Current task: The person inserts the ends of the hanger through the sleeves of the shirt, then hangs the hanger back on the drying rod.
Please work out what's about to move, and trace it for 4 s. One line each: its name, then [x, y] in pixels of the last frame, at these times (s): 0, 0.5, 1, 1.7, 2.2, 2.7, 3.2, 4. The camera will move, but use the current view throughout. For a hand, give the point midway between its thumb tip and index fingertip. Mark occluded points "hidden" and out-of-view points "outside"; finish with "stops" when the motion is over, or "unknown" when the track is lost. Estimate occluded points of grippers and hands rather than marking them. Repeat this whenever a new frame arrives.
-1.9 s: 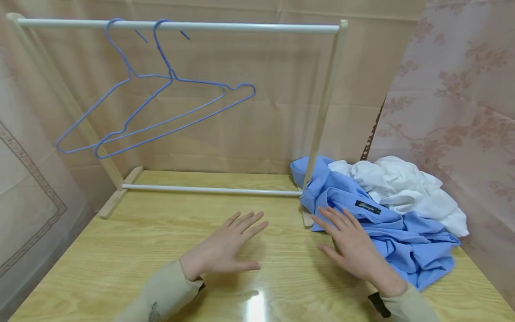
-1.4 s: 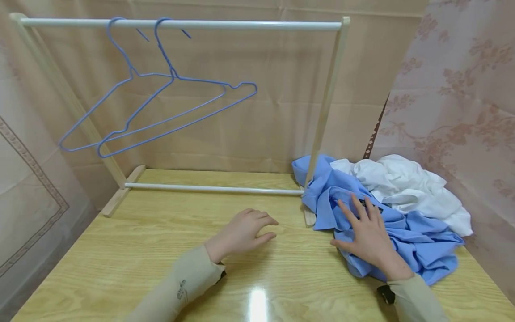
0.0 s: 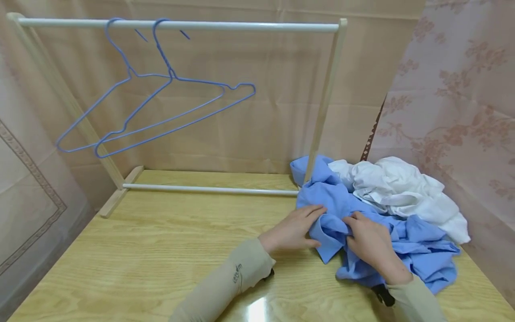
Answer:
light blue collared shirt: [378, 225] [374, 242] [360, 253] [352, 261] [346, 257] [334, 247] [332, 253] [332, 248]
left hand: [324, 226] [329, 229] [334, 228] [329, 240] [317, 227] [304, 205] [302, 207] [299, 201]
right hand: [347, 228] [340, 232] [338, 233] [341, 230] [334, 226] [340, 218] [330, 223] [341, 213]

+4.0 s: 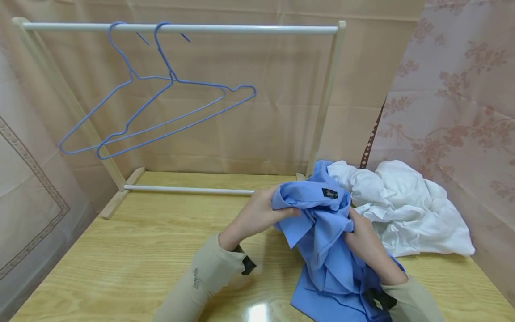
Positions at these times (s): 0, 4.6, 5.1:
light blue collared shirt: [332, 249] [269, 229] [272, 236]
left hand: [299, 202] [218, 171] [228, 175]
right hand: [341, 214] [295, 180] [303, 190]

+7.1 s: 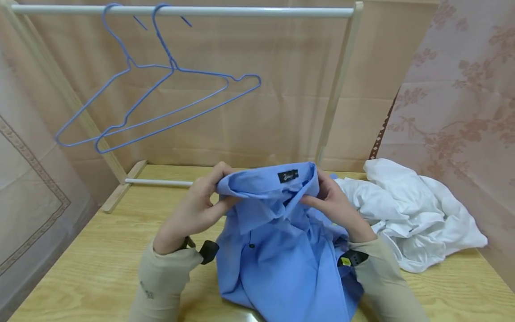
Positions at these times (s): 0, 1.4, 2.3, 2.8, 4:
left hand: [242, 192] [240, 164] [245, 167] [243, 167] [190, 98]
right hand: [300, 185] [328, 170] [320, 173] [321, 169] [322, 169]

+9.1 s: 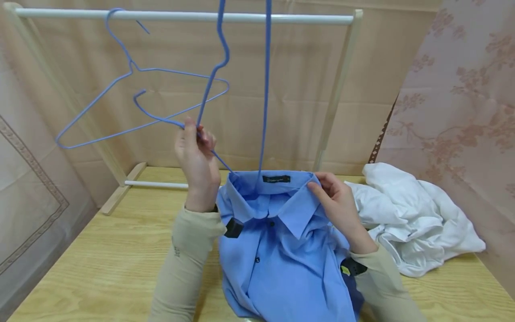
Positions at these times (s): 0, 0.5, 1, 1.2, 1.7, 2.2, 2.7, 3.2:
light blue collared shirt: [286, 250] [287, 248] [287, 247] [286, 247] [286, 243] [287, 237] [289, 232] [290, 232]
blue wire hanger: [229, 121] [254, 156] [256, 169] [257, 171] [256, 173] [250, 169] stops
left hand: [197, 124] [221, 137] [236, 145] stops
right hand: [310, 182] [316, 181] [322, 179] [324, 179] [332, 174] [346, 169] [354, 166] [358, 165]

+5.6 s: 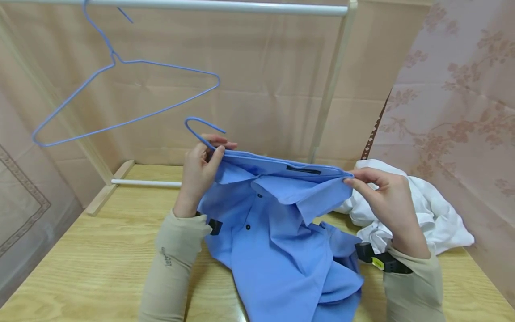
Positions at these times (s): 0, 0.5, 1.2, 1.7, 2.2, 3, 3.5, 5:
blue wire hanger: [238, 168] [239, 169] [245, 174] [251, 178] [253, 177] [268, 182] [271, 184] [289, 172]
left hand: [227, 144] [229, 144] [236, 147] [242, 152] [245, 160] [259, 171] [254, 172] [247, 164]
right hand: [348, 179] [349, 181] [354, 173] [361, 165] [347, 169] [305, 188] [309, 189] [342, 170]

